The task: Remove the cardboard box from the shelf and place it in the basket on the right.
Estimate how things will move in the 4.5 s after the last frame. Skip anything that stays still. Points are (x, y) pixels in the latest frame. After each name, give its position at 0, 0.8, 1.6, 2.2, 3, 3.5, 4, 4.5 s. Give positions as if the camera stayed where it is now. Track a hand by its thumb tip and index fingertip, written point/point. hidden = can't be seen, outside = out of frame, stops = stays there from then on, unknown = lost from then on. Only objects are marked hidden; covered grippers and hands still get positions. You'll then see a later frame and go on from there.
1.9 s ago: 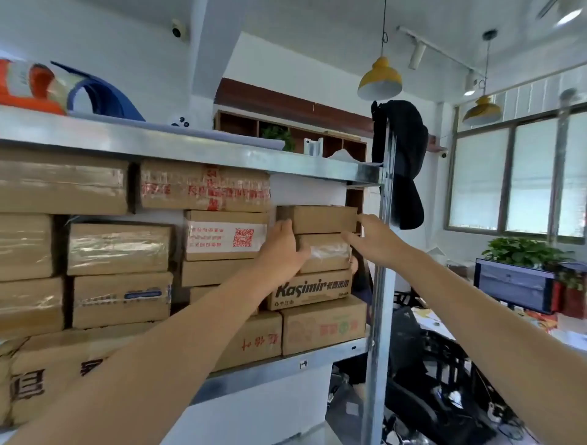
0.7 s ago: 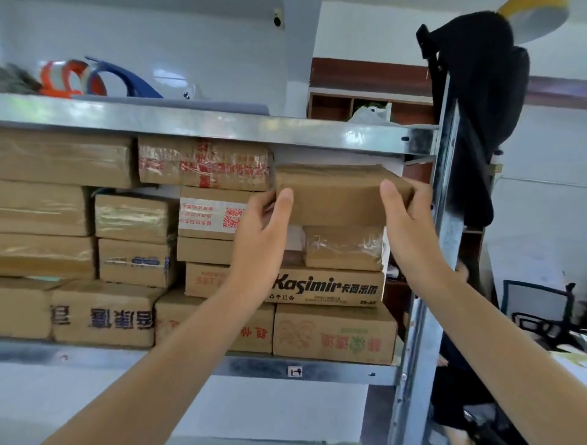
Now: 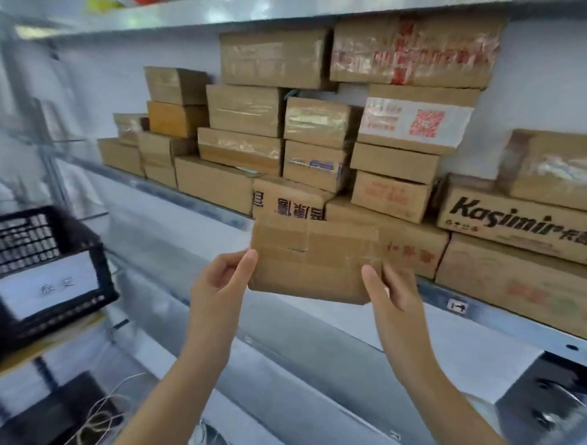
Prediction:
small cardboard box with yellow note: (314, 259) (128, 329) (23, 329) outside (22, 244) (42, 257) (37, 258) (37, 288)
left hand: (249, 252)/(259, 258) (17, 370)/(15, 344) outside outside outside outside outside (3, 254)/outside
right hand: (365, 264)/(358, 255) (127, 319)/(138, 315) (41, 298)/(37, 274) (22, 250)/(25, 234) outside (8, 233)/(15, 235) (18, 229)/(21, 233) (25, 256)/(29, 259)

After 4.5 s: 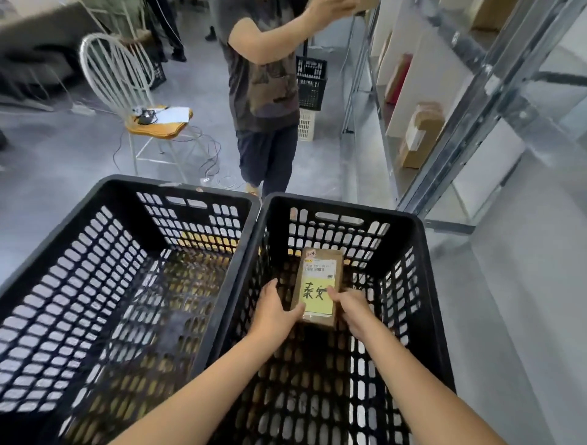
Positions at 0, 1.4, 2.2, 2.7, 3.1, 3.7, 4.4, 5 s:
small cardboard box with yellow note: (317, 286) (294, 280) stops
left hand: (304, 301)/(273, 275) (296, 283)/(290, 253) (312, 375)/(332, 314) outside unknown
right hand: (327, 291)/(328, 293) (332, 260)/(330, 266) (375, 415)/(403, 378) outside unknown

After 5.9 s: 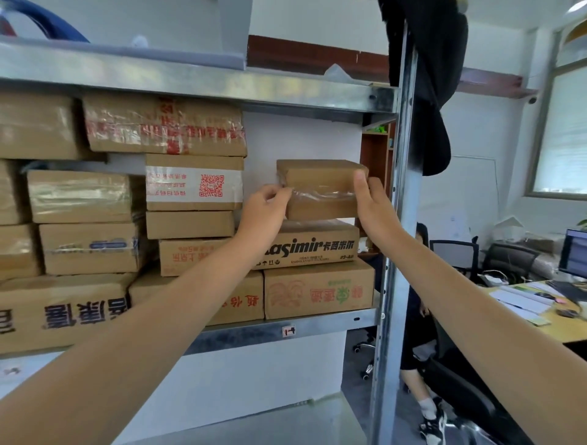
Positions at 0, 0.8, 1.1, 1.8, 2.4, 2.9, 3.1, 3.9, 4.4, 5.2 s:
squarish taped cardboard box with blue note: (321, 189) (248, 228) (100, 296) outside hidden hidden hidden hidden hidden hidden
left hand: (289, 188)/(298, 191) (181, 218)/(182, 200) outside unknown
right hand: (358, 170)/(357, 178) (277, 235)/(285, 235) (128, 302)/(155, 271) outside unknown

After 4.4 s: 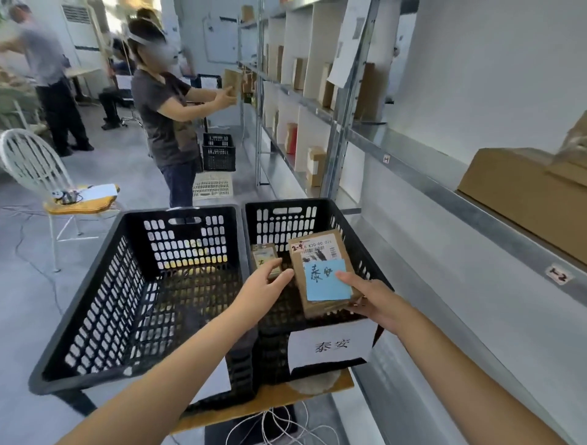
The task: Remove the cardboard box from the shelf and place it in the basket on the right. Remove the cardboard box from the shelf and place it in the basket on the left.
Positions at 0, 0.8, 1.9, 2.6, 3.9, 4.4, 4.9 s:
squarish taped cardboard box with blue note: (323, 273) (312, 249) (289, 258) stops
left hand: (293, 268)/(282, 256) (300, 248)/(283, 239) (291, 246)/(272, 241) (290, 243)/(274, 231) (346, 260)/(342, 229) (500, 359)/(490, 299) unknown
right hand: (336, 277)/(330, 283) (318, 242)/(316, 248) (296, 250)/(297, 255) (300, 241)/(308, 237) (382, 258)/(395, 239) (560, 381)/(586, 344) unknown

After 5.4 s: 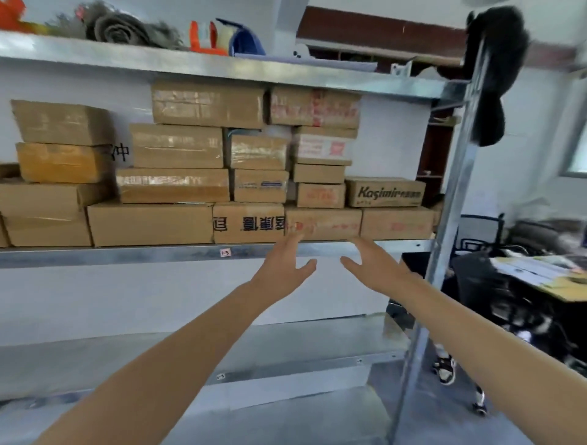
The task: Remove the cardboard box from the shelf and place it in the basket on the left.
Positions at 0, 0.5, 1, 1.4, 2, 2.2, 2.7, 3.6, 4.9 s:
Kasimir cardboard box with blue note: (385, 193) (385, 193) (385, 193) (370, 196) (372, 190) (370, 189) (320, 195) outside outside
left hand: (315, 260)/(304, 232) (374, 212)/(360, 193) (373, 198)/(356, 179) (375, 191)/(358, 186) (379, 181)/(373, 184) (378, 178)/(369, 182) (320, 198)/(305, 198) outside outside
right hand: (341, 257)/(347, 239) (418, 221)/(415, 208) (408, 190)/(422, 178) (417, 172)/(414, 188) (433, 174)/(421, 179) (434, 181)/(429, 189) (392, 172)/(381, 173) (84, 412)/(90, 391) outside

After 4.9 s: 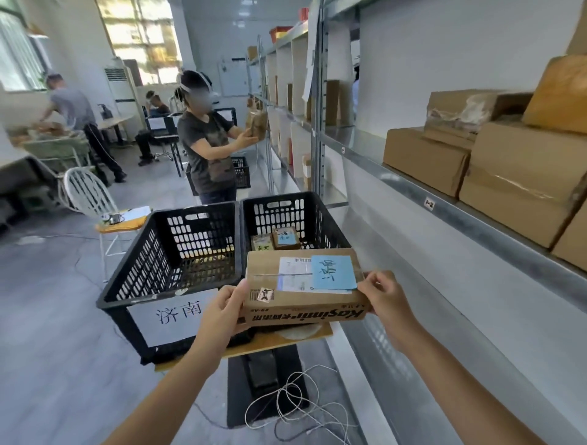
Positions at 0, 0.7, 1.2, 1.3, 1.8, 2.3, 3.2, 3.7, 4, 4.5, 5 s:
Kasimir cardboard box with blue note: (305, 286) (261, 247) (200, 217) (197, 217) (187, 238) (190, 244) (180, 257) (181, 261) (178, 261) stops
left hand: (245, 281)/(252, 296) (218, 234)/(220, 238) (153, 194)/(173, 202) (147, 198)/(166, 208) (156, 232)/(162, 235) (160, 233)/(152, 233) (172, 255)/(168, 252) (177, 257)/(173, 255) (175, 249)/(171, 238) (178, 229)/(179, 222) (210, 207)/(211, 194)
right hand: (358, 282)/(367, 292) (291, 236)/(291, 242) (223, 213)/(225, 221) (216, 214)/(217, 222) (196, 236)/(200, 244) (196, 240)/(201, 249) (185, 260)/(190, 268) (184, 271)/(188, 274) (188, 270)/(201, 269) (202, 229)/(208, 226) (228, 206)/(241, 197)

